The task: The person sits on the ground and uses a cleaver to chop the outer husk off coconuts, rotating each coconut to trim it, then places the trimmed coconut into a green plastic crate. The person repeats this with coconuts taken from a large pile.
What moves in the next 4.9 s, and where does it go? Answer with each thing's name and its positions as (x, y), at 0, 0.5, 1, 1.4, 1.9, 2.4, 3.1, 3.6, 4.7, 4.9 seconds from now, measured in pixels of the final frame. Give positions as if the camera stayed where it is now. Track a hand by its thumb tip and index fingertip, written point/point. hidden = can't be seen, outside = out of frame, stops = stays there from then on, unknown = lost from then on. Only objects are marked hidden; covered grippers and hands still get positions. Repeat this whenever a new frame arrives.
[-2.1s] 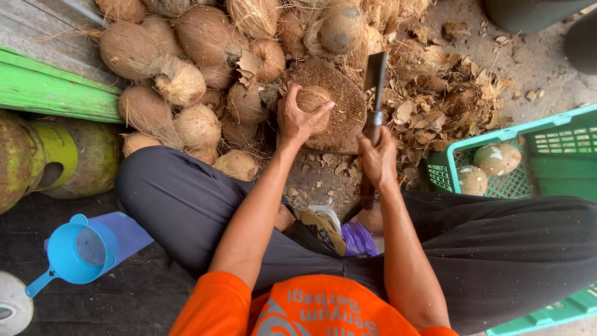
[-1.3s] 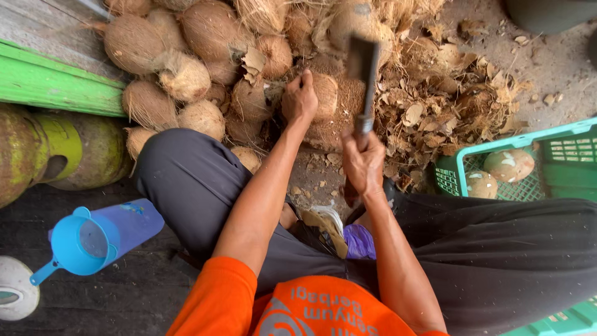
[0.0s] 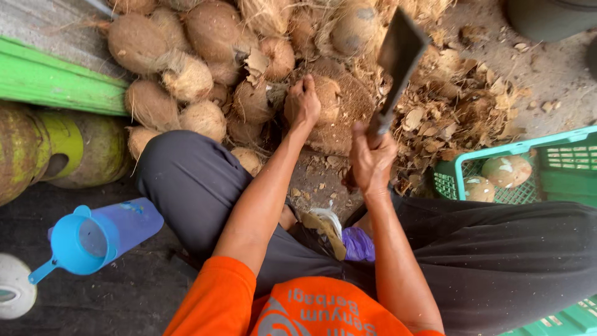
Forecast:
cleaver with wooden handle: (381, 119) (356, 133) (347, 131) (348, 132) (352, 137) (373, 131) (351, 136) (371, 131) (356, 126) (373, 131)
left hand: (305, 74)/(310, 86) (306, 76)/(313, 88) (304, 78)/(312, 92) (308, 83)/(312, 86) (312, 87)/(314, 91) (327, 96)/(317, 91) (306, 76)/(309, 91) (306, 78)/(307, 88) (334, 88)/(309, 86) (335, 102)/(318, 89)
right hand: (354, 130)/(357, 146) (337, 139)/(343, 154) (336, 141)/(342, 155) (337, 139)/(341, 152) (340, 145)/(342, 158) (354, 142)/(358, 158) (336, 144)/(339, 158) (344, 138)/(345, 155) (343, 140)/(348, 145) (357, 138)/(362, 144)

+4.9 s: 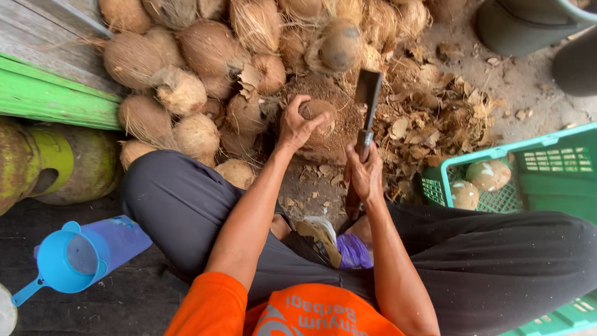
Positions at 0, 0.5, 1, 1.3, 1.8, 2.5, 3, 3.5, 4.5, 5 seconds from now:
cleaver with wooden handle: (365, 138) (370, 139) (367, 141) (340, 145) (347, 144) (340, 150) (363, 140) (351, 141) (358, 144) (356, 142)
left hand: (328, 112)/(311, 101) (308, 88)/(307, 102) (306, 91)/(304, 103) (304, 93)/(303, 106) (305, 89)/(302, 101) (299, 94)/(300, 97) (301, 90)/(303, 100) (297, 90)/(292, 104) (297, 105)/(286, 94) (312, 114)/(289, 100)
right hand: (350, 145)/(355, 151) (350, 149)/(353, 167) (346, 146)/(347, 157) (333, 151)/(331, 162) (333, 148)/(337, 160) (329, 157)/(335, 171) (340, 148)/(343, 161) (332, 147)/(334, 163) (340, 151)/(345, 155) (341, 150)/(345, 156)

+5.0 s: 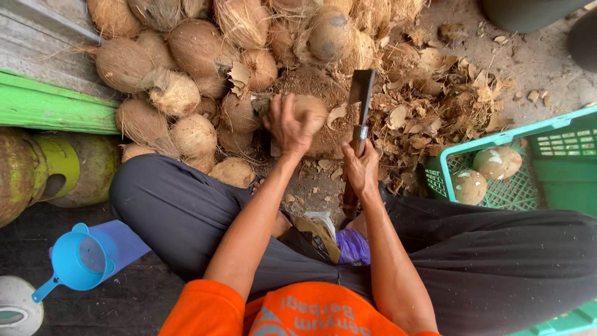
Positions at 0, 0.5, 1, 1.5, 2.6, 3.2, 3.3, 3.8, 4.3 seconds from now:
cleaver with wooden handle: (360, 133) (340, 139) (348, 136) (375, 125) (348, 132) (341, 139) (340, 142) (344, 134) (362, 135)
left hand: (313, 108)/(291, 95) (303, 91)/(291, 94) (300, 89)/(301, 95) (308, 90)/(305, 95) (308, 92)/(303, 97) (309, 91)/(301, 92) (306, 91)/(299, 94) (296, 92)/(299, 98) (308, 87)/(305, 93)
right hand: (344, 143)/(350, 149) (326, 149)/(333, 158) (334, 145)/(338, 157) (347, 137)/(345, 152) (334, 140)/(338, 153) (328, 146)/(335, 159) (327, 149)/(335, 162) (331, 143)/(341, 160) (336, 141)/(337, 151)

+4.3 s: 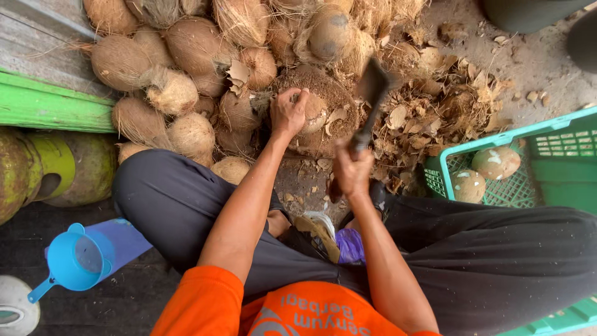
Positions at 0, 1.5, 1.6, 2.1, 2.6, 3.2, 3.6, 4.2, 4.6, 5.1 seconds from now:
cleaver with wooden handle: (360, 138) (338, 142) (350, 134) (361, 129) (356, 133) (346, 137) (344, 137) (339, 138) (334, 143) (345, 136)
left hand: (306, 89)/(303, 95) (300, 98)/(292, 94) (298, 95)/(294, 98) (306, 92)/(302, 103) (304, 92)/(299, 105) (307, 92)/(300, 104) (309, 96)/(288, 98) (300, 105)/(292, 94) (292, 90)/(289, 95) (292, 92)/(291, 95)
right hand: (334, 144)/(335, 154) (326, 154)/(333, 165) (335, 146)/(340, 160) (338, 139)/(342, 157) (336, 141)/(340, 155) (333, 149)/(336, 161) (331, 151)/(335, 159) (324, 152)/(332, 164) (321, 155)/(330, 168) (323, 147)/(327, 161)

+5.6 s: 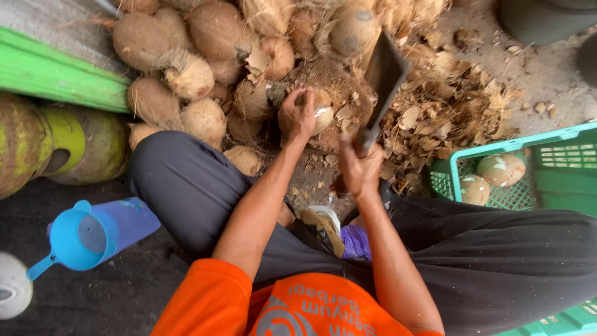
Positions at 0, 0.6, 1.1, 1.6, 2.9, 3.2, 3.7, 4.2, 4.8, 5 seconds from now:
cleaver with wooden handle: (368, 134) (351, 134) (373, 125) (370, 141) (356, 135) (348, 143) (362, 143) (355, 143) (396, 124) (368, 135)
left hand: (309, 90)/(307, 95) (314, 92)/(304, 93) (309, 87)/(304, 90) (307, 87)/(305, 94) (321, 95)/(311, 100) (321, 94)/(312, 99) (316, 91)/(308, 100) (313, 91)/(308, 103) (322, 87)/(312, 93) (319, 84)/(314, 96)
right hand: (342, 140)/(346, 157) (335, 146)/(339, 160) (354, 139)/(358, 151) (345, 139)/(347, 155) (337, 144)/(345, 156) (334, 148)/(343, 161) (346, 148)/(348, 160) (342, 154)/(344, 163) (375, 135)/(379, 138) (347, 144)/(351, 153)

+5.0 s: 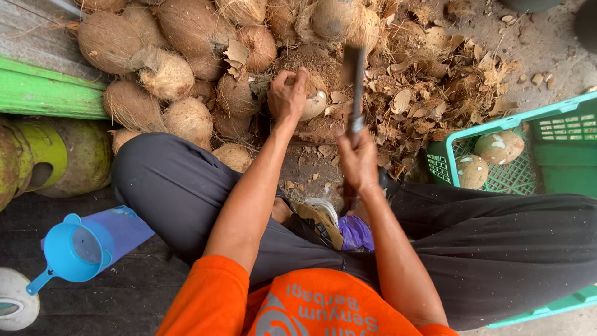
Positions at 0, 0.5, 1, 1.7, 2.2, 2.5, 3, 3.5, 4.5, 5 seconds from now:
cleaver with wooden handle: (356, 123) (341, 125) (353, 118) (333, 123) (339, 124) (353, 122) (348, 119) (336, 118) (344, 119) (342, 125)
left hand: (302, 72)/(299, 85) (305, 69)/(300, 83) (299, 68)/(299, 83) (300, 71)/(297, 87) (299, 74)/(299, 84) (298, 76)/(302, 78) (302, 73)/(282, 75) (301, 72)/(287, 80) (314, 81)/(297, 72) (296, 66)/(294, 79)
right hand: (336, 134)/(341, 143) (330, 132)/(332, 147) (332, 128)/(337, 143) (320, 132)/(331, 146) (324, 136)/(330, 147) (335, 129)/(341, 141) (334, 122)/(336, 138) (322, 133)/(325, 144) (328, 135)/(335, 145) (328, 129)/(334, 145)

